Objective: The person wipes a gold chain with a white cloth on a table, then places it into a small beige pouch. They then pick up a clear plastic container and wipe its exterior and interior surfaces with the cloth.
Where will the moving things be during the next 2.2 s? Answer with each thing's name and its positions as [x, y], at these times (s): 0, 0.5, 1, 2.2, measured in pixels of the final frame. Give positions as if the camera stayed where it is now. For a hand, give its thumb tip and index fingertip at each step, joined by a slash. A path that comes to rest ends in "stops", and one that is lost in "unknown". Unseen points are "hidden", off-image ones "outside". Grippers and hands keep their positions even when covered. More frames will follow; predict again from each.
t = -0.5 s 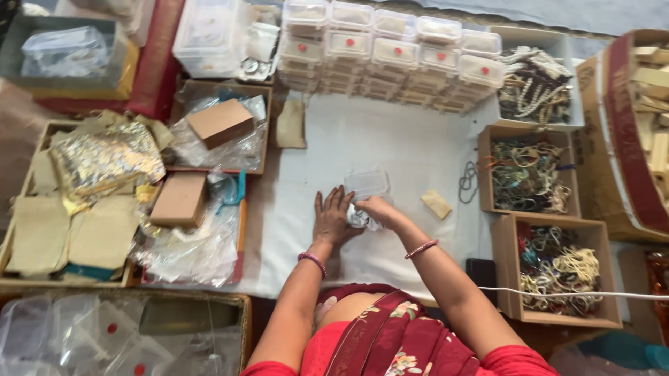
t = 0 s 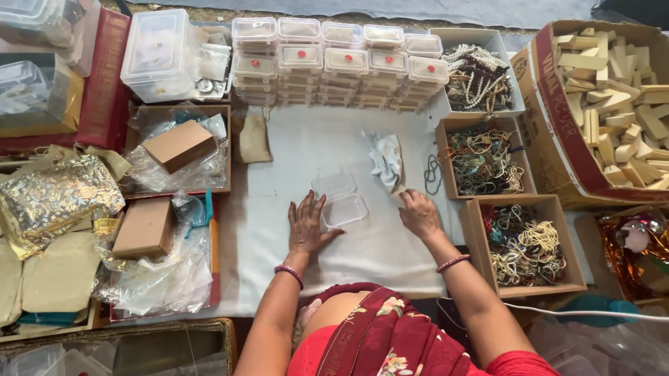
small beige rectangular pad: [399, 192] [402, 189] [335, 213] [340, 200]
left hand: [344, 233]/[323, 196] [338, 228]/[330, 206] [335, 228]/[325, 219] [337, 222]/[326, 195]
right hand: [402, 206]/[404, 195] [410, 202]/[409, 192] [346, 216]/[340, 207] [353, 229]/[350, 205]

